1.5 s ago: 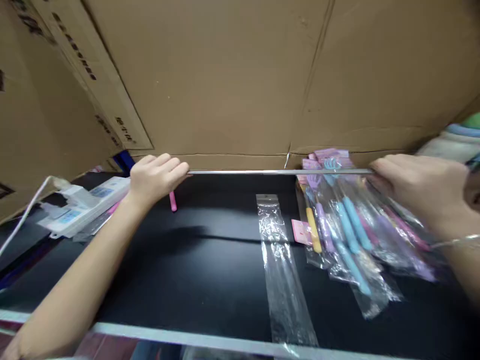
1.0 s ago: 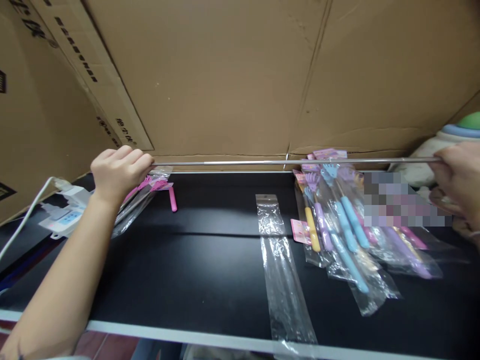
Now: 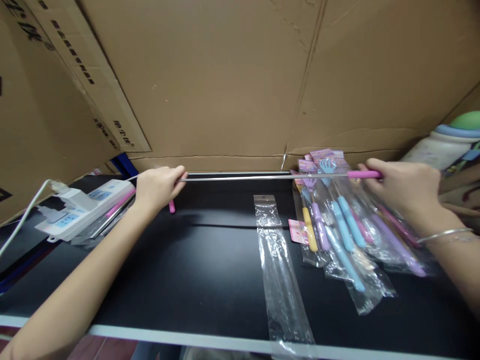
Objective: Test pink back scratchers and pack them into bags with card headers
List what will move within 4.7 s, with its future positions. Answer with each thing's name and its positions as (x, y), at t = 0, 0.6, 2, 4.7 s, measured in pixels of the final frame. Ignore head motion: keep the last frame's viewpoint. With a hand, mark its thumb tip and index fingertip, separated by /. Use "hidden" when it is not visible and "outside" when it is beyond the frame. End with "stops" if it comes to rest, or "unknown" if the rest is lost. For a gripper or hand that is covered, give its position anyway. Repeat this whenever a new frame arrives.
pink telescopic back scratcher: (270, 177) (256, 193) (261, 220) (263, 204)
left hand: (183, 174)/(175, 181) (207, 186)/(202, 190) (227, 212)/(225, 221) (221, 196)/(212, 203)
right hand: (358, 170)/(374, 177) (316, 195)/(325, 198) (298, 216)/(303, 222) (314, 197)/(322, 202)

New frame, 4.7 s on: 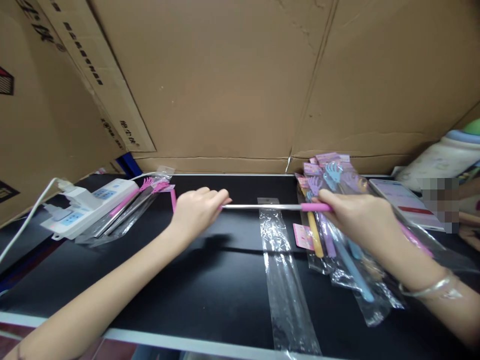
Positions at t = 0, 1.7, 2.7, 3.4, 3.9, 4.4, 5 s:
pink telescopic back scratcher: (269, 207) (283, 164) (287, 207) (283, 215) (284, 174) (294, 166) (289, 171)
left hand: (225, 198)/(216, 205) (153, 164)/(146, 170) (228, 201)/(218, 205) (241, 209)/(230, 212) (179, 169)/(170, 176) (147, 162)/(144, 169) (176, 172)/(167, 175)
right hand: (321, 202)/(328, 207) (398, 168)/(411, 166) (320, 205)/(318, 213) (306, 214)/(305, 220) (375, 171)/(390, 178) (433, 161)/(446, 171) (394, 174)/(409, 177)

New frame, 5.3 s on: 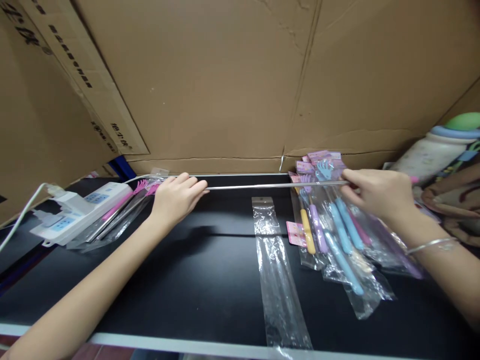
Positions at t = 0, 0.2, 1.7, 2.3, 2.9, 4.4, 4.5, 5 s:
pink telescopic back scratcher: (283, 185) (276, 185) (279, 227) (272, 232) (279, 183) (283, 166) (281, 169) (276, 182)
left hand: (205, 188)/(197, 191) (195, 181)/(188, 185) (241, 223)/(229, 228) (248, 232)/(236, 235) (200, 184)/(192, 187) (150, 167)/(146, 167) (150, 166)/(142, 171) (192, 179)/(182, 185)
right hand: (345, 183)/(355, 187) (336, 186)/(345, 191) (293, 224)/(293, 230) (276, 232)/(284, 234) (328, 185)/(348, 186) (397, 166)/(421, 172) (400, 163)/(417, 170) (347, 176)/(361, 182)

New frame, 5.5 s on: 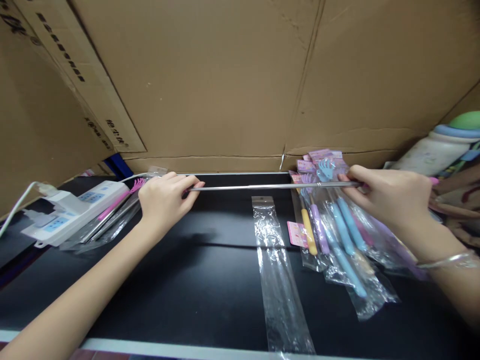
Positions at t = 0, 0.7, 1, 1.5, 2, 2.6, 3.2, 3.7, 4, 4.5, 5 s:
pink telescopic back scratcher: (281, 186) (273, 183) (270, 185) (269, 187) (261, 183) (260, 197) (262, 204) (260, 214) (260, 223) stops
left hand: (200, 182)/(192, 188) (191, 179)/(181, 184) (187, 181)/(182, 183) (193, 191)/(186, 190) (188, 186)/(184, 185) (211, 198)/(204, 197) (218, 204)/(209, 205) (231, 214)/(221, 214) (240, 223)/(228, 223) (240, 224)/(229, 223) (236, 223)/(229, 221)
right hand: (343, 179)/(357, 183) (348, 179)/(361, 181) (337, 185)/(357, 188) (341, 195)/(354, 194) (333, 188)/(341, 188) (313, 201)/(323, 201) (309, 206)/(328, 205) (291, 218)/(311, 220) (282, 227)/(296, 229) (282, 227)/(297, 227) (284, 223)/(293, 221)

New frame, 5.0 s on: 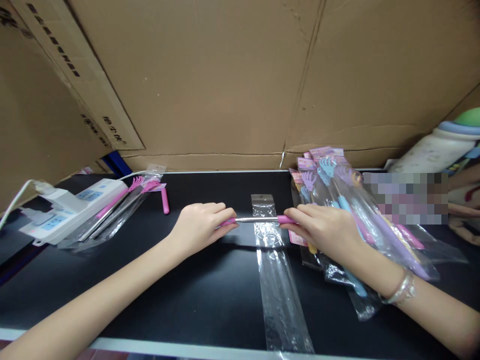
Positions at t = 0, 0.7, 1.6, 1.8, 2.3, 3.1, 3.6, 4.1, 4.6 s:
pink telescopic back scratcher: (259, 219) (261, 215) (275, 199) (274, 197) (273, 199) (273, 200) (274, 198) stops
clear plastic sleeve bag: (276, 270) (276, 270) (276, 270) (276, 270) (254, 250) (259, 249) (256, 232) (223, 208) (230, 204)
left hand: (235, 221)/(228, 219) (230, 217)/(225, 209) (231, 226)/(253, 222) (247, 260)/(268, 259) (238, 237)/(246, 231) (273, 331)/(274, 287) (258, 270)/(259, 276) (242, 240)/(239, 244) (238, 239)/(241, 240)
right hand: (283, 222)/(293, 219) (287, 219)/(296, 219) (299, 204)/(314, 206) (299, 204)/(313, 205) (297, 206)/(309, 205) (295, 207)/(308, 206) (297, 205)/(311, 205) (302, 202)/(314, 202) (301, 203)/(312, 203)

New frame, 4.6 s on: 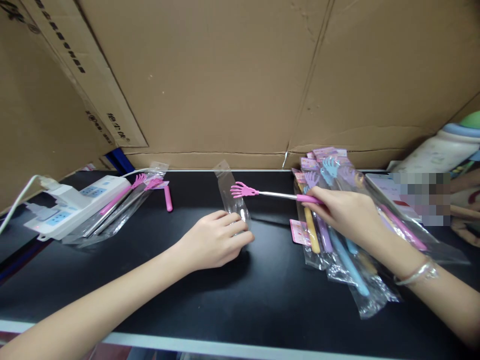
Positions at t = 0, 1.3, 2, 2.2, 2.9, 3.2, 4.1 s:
pink telescopic back scratcher: (279, 195) (280, 192) (279, 195) (279, 193) (279, 195) (279, 193) (296, 179)
clear plastic sleeve bag: (234, 203) (236, 205) (249, 203) (251, 205) (253, 205) (246, 201) (228, 197)
left hand: (242, 238)/(245, 239) (228, 243)/(251, 243) (235, 236)/(255, 235) (229, 227)/(246, 216) (239, 234)/(241, 231) (235, 222)/(233, 224) (231, 217)/(233, 225)
right hand: (304, 203)/(316, 203) (305, 203)/(316, 203) (305, 205)/(311, 202) (305, 204)/(312, 200) (305, 205)/(313, 202) (307, 205)/(312, 201) (318, 193)/(320, 192)

